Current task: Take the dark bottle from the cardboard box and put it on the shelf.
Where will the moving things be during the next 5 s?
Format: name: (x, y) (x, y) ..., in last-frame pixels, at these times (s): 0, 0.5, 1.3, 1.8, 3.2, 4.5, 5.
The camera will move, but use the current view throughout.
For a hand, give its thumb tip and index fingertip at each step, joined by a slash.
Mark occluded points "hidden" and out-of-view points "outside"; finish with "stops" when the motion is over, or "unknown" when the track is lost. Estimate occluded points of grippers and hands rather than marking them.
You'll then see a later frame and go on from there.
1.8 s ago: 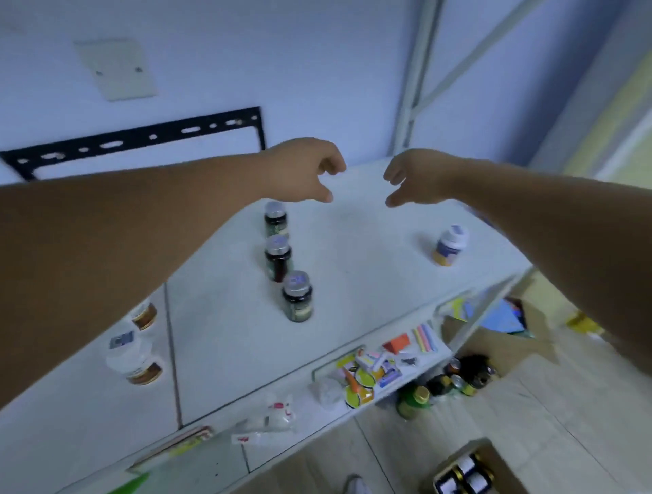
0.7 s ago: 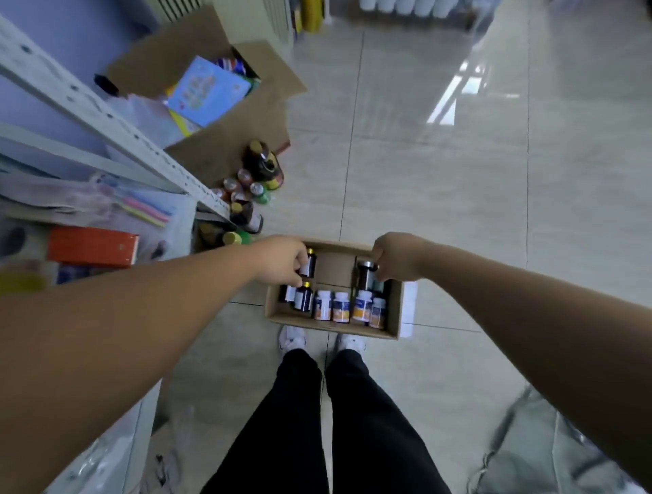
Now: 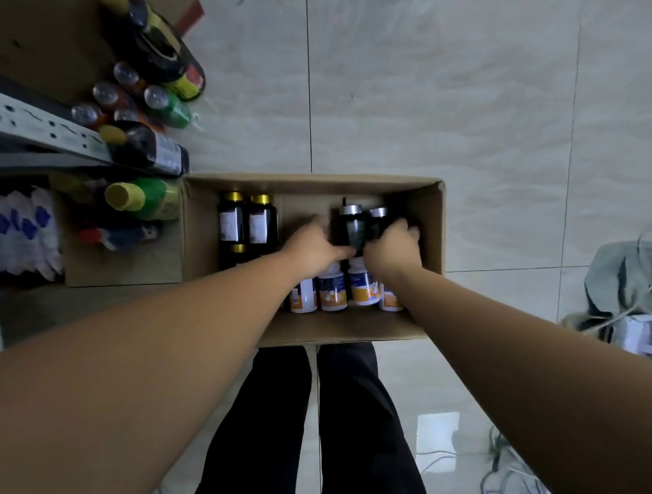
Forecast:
dark green bottle with silver cap: (351, 226) (329, 237) hidden hidden hidden hidden hidden
dark green bottle with silver cap: (377, 222) (363, 236) hidden hidden hidden hidden hidden
right hand: (373, 247)/(393, 231) (360, 249)/(376, 226) unknown

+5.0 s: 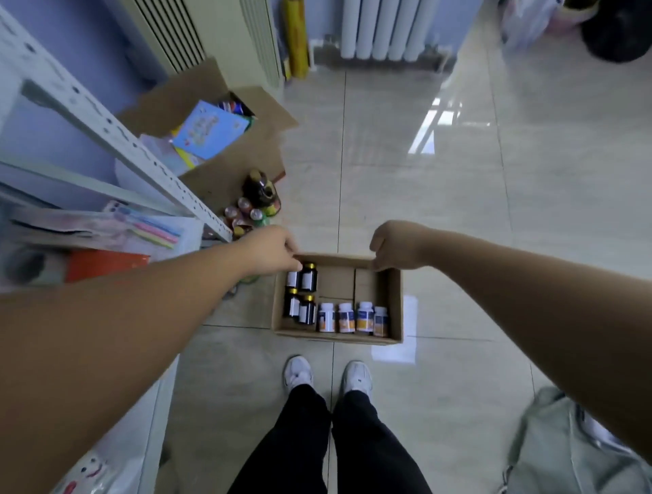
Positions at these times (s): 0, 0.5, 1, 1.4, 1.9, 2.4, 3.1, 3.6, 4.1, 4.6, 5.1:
white bottle with blue and orange label: (326, 318) (326, 318) (328, 320) (330, 276) outside hidden outside outside stops
white bottle with blue and orange label: (346, 318) (346, 318) (341, 319) (351, 274) outside hidden outside outside stops
left hand: (302, 270)/(296, 256) (331, 316)/(328, 301) (325, 323)/(328, 302) (329, 290)/(325, 268) (54, 39)/outside unknown
right hand: (370, 266)/(381, 256) (349, 310)/(354, 301) (343, 323)/(345, 308) (351, 284)/(353, 263) outside unknown

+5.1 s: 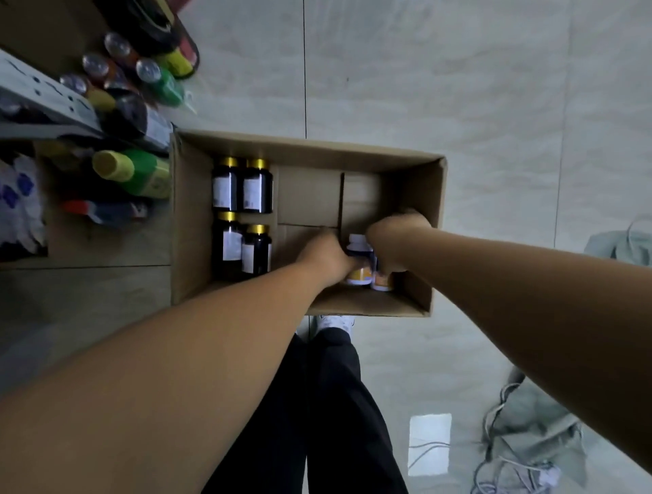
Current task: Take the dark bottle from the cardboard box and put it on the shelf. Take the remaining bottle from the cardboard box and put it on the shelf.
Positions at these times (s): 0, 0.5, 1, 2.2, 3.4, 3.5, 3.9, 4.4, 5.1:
white bottle with blue and orange label: (358, 261) (339, 261) (258, 125) hidden hidden hidden hidden hidden hidden
white bottle with blue and orange label: (382, 277) (366, 265) (384, 97) hidden hidden hidden hidden hidden hidden
dark bottle with gold cap: (226, 184) (226, 184) (226, 184) (226, 184) (226, 184) (226, 184) (226, 184) (226, 184) (262, 183)
dark bottle with gold cap: (257, 186) (257, 186) (257, 186) (257, 186) (257, 186) (257, 186) (257, 186) (257, 186) (290, 191)
left hand: (370, 262)/(352, 254) (345, 265)/(339, 258) (307, 182)/(274, 150) unknown
right hand: (381, 272)/(381, 252) (361, 279)/(367, 247) (378, 136)/(363, 69) unknown

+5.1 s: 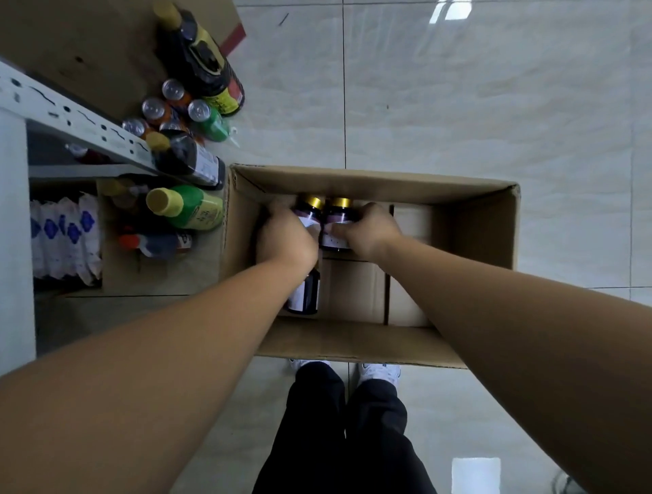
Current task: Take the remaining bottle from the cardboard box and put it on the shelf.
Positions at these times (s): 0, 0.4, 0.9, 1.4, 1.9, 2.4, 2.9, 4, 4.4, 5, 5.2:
dark bottle with gold cap: (308, 215) (314, 226) outside hidden hidden hidden hidden hidden hidden hidden hidden
dark bottle with gold cap: (337, 224) (354, 236) hidden hidden hidden hidden hidden hidden hidden hidden hidden
left hand: (315, 224)/(285, 216) (328, 239)/(303, 216) unknown
right hand: (325, 227)/(337, 225) (341, 247)/(350, 238) unknown

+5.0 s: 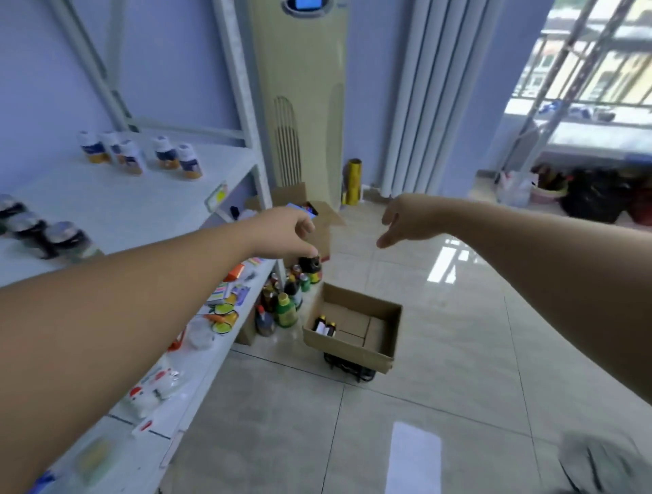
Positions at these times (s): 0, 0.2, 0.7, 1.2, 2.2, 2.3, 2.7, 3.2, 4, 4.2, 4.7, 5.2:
dark bottle with gold cap: (320, 325) (320, 325) (320, 325) (320, 325) (339, 310) (340, 293) (330, 160) (161, 69) hidden hidden hidden outside
dark bottle with gold cap: (330, 330) (330, 330) (330, 330) (330, 330) (357, 309) (360, 290) (356, 148) (220, 44) hidden hidden outside outside
left hand: (319, 252)/(313, 231) (342, 266)/(334, 252) (336, 306)/(329, 295) (338, 334)/(325, 322) (344, 311)/(337, 304) (344, 294)/(338, 287) (333, 164)/(328, 157) (179, 71)/(160, 58) unknown
right hand: (374, 241)/(393, 229) (390, 263)/(403, 254) (361, 300)/(372, 303) (345, 336)/(354, 337) (353, 310)/(361, 311) (358, 293)/(364, 291) (355, 154)/(362, 149) (222, 45)/(225, 39) unknown

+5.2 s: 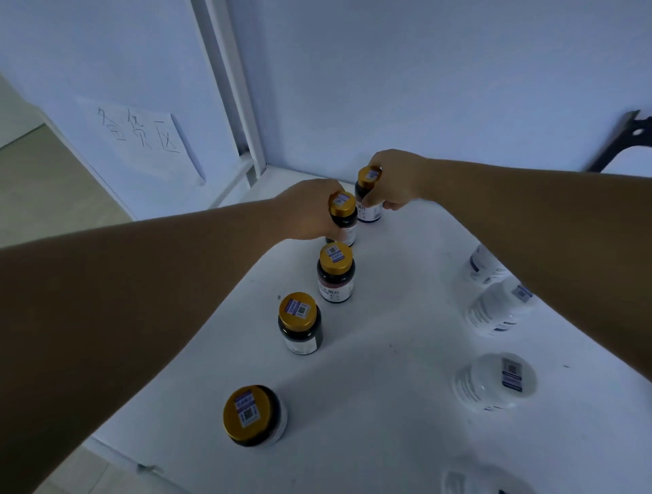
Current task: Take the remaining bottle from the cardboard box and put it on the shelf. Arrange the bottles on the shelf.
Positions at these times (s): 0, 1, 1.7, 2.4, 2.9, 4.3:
dark bottle with gold cap: (335, 272) (335, 272) (322, 265) (317, 260) stops
dark bottle with gold cap: (369, 194) (359, 194) (359, 194) (366, 176) (354, 181) (354, 181)
left hand: (348, 237)/(341, 211) (295, 289)/(306, 250) (296, 334)/(313, 287) (346, 222)/(351, 192) (352, 187)/(356, 163) (526, 251)/(515, 220)
right hand: (365, 205)/(376, 193) (334, 289)/(366, 239) (321, 291)/(347, 256) (360, 190)/(374, 176) (408, 179)/(416, 167) (520, 236)/(543, 202)

